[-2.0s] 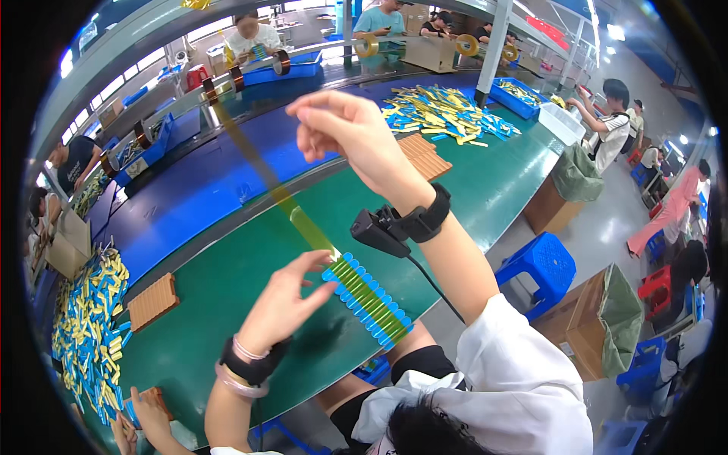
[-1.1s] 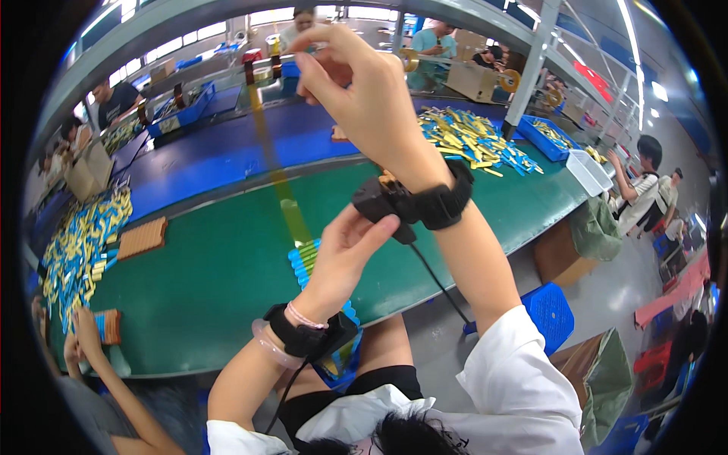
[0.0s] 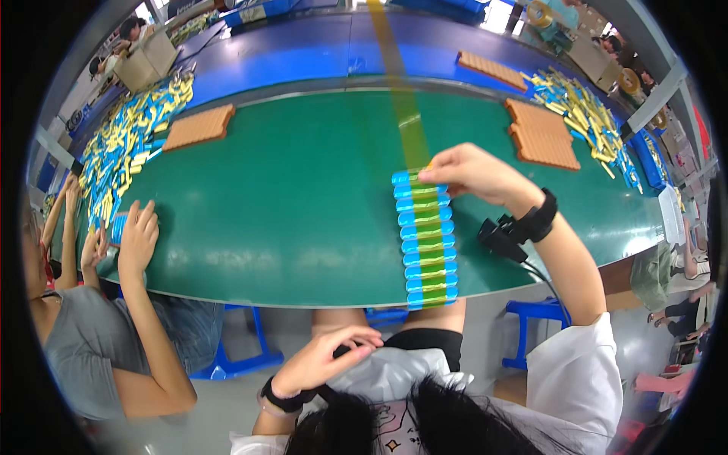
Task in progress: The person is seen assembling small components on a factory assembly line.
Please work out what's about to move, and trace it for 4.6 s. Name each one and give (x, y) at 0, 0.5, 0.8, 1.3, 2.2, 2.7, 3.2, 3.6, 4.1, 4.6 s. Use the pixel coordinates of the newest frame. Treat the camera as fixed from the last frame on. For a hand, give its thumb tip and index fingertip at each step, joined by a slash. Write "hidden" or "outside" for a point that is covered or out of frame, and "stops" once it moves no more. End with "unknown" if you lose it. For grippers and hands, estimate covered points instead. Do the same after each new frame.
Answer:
amber tape strip with blue pieces: (427, 239) (412, 233) (434, 223) (426, 229) (429, 244) (417, 238) (418, 223) (426, 238) (425, 233) (422, 233)
right hand: (422, 171)/(426, 186) (429, 108)/(413, 119) (451, 116)/(428, 127) (430, 138)/(426, 156) (436, 133)/(422, 140) (429, 157)/(426, 174) (412, 190)/(402, 180) (427, 192)/(413, 179) (429, 190)/(417, 178) (431, 182)/(418, 180)

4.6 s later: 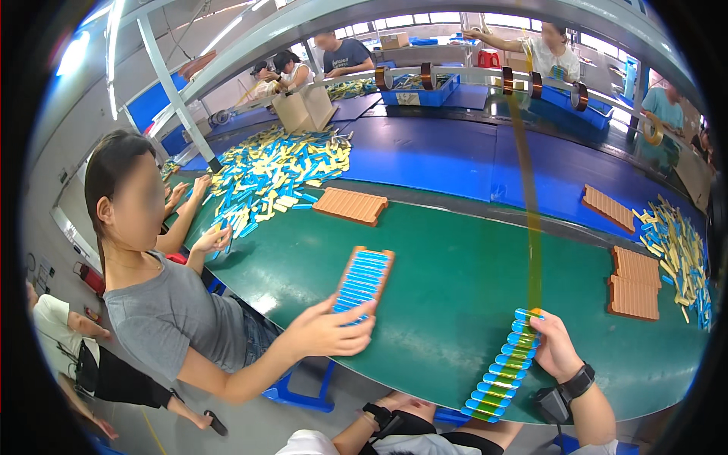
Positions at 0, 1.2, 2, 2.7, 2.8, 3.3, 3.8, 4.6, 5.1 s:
amber tape strip with blue pieces: (507, 366) (515, 363) (531, 360) (519, 360) (514, 360) (461, 426) (459, 450) (466, 445) (468, 442)
orange grooved tray: (363, 286) (363, 286) (469, 333) (469, 336) (463, 335) (474, 345) (481, 356) (489, 373) (495, 371)
left hand: (422, 388)/(427, 389) (448, 382)/(395, 332) (475, 404)/(474, 351) (436, 394)/(434, 361) (431, 388)/(429, 356) (436, 401)/(441, 365) (443, 419)/(446, 380) (450, 439)/(450, 400) (449, 425)/(459, 422)
right hand: (531, 322)/(522, 316) (545, 307)/(532, 315) (562, 307)/(548, 317) (551, 315)/(538, 318) (543, 321)/(530, 320) (464, 432)/(463, 427) outside/(463, 454) (478, 444)/(500, 441) (484, 439)/(505, 440)

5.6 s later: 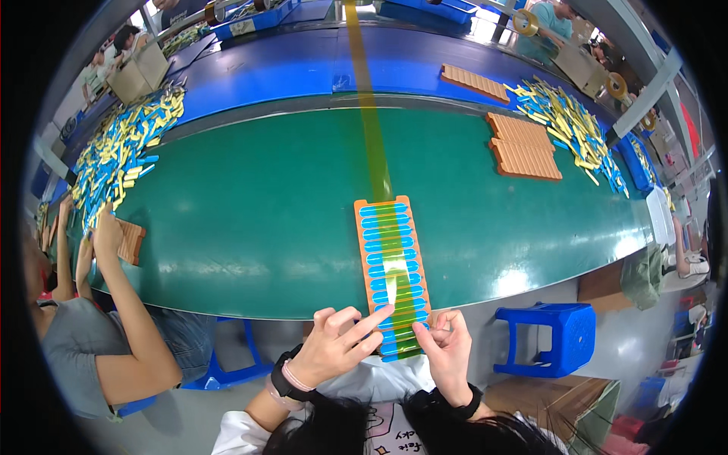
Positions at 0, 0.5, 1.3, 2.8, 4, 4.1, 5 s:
amber tape strip with blue pieces: (403, 347) (402, 343) (405, 328) (393, 256) (421, 217) (462, 208) (388, 261)
orange grooved tray: (392, 264) (392, 264) (392, 264) (392, 264) (392, 264) (392, 264) (217, 153)
left hand: (375, 338)/(375, 335) (374, 342)/(375, 348) (377, 343)/(374, 340) (367, 85)/(379, 92) (354, 58)/(362, 52) (325, 101)/(343, 78) (196, 175)/(211, 137)
right hand: (419, 325)/(438, 324) (417, 326)/(438, 325) (448, 302)/(457, 297) (374, 311)/(412, 286) (465, 163)/(434, 157) (498, 152)/(472, 146) (387, 199)/(386, 212)

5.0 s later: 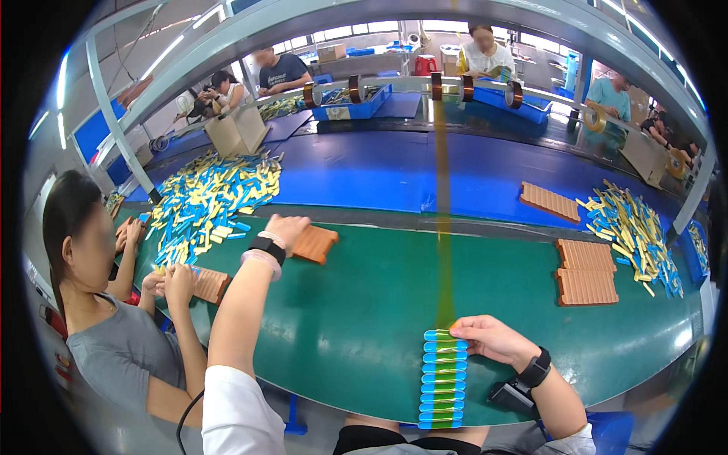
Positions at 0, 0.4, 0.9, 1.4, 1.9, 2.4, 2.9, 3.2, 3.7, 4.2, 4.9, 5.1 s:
amber tape strip with blue pieces: (444, 379) (448, 375) (450, 377) (454, 363) (455, 367) (453, 368) (452, 379) (452, 379) (452, 378) stops
orange grooved tray: (309, 242) (299, 229) (290, 227) stops
left hand: (287, 255)/(306, 225) (291, 225)/(296, 219) (479, 330)/(497, 299) outside outside outside outside outside outside outside outside outside

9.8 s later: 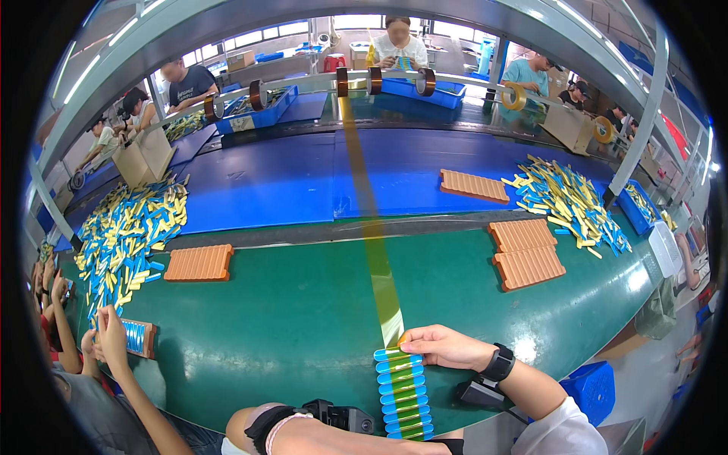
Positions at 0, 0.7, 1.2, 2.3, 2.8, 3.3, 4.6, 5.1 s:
amber tape strip with blue pieces: (402, 395) (400, 396) (401, 398) (400, 398) (401, 397) (396, 397) (386, 393) (415, 392)
orange grooved tray: (134, 338) (134, 338) (134, 338) (134, 338) (134, 338) (134, 338) (236, 332) (338, 385)
left hand: outside outside outside (252, 424)/(269, 402) (266, 442)/(280, 419) unknown

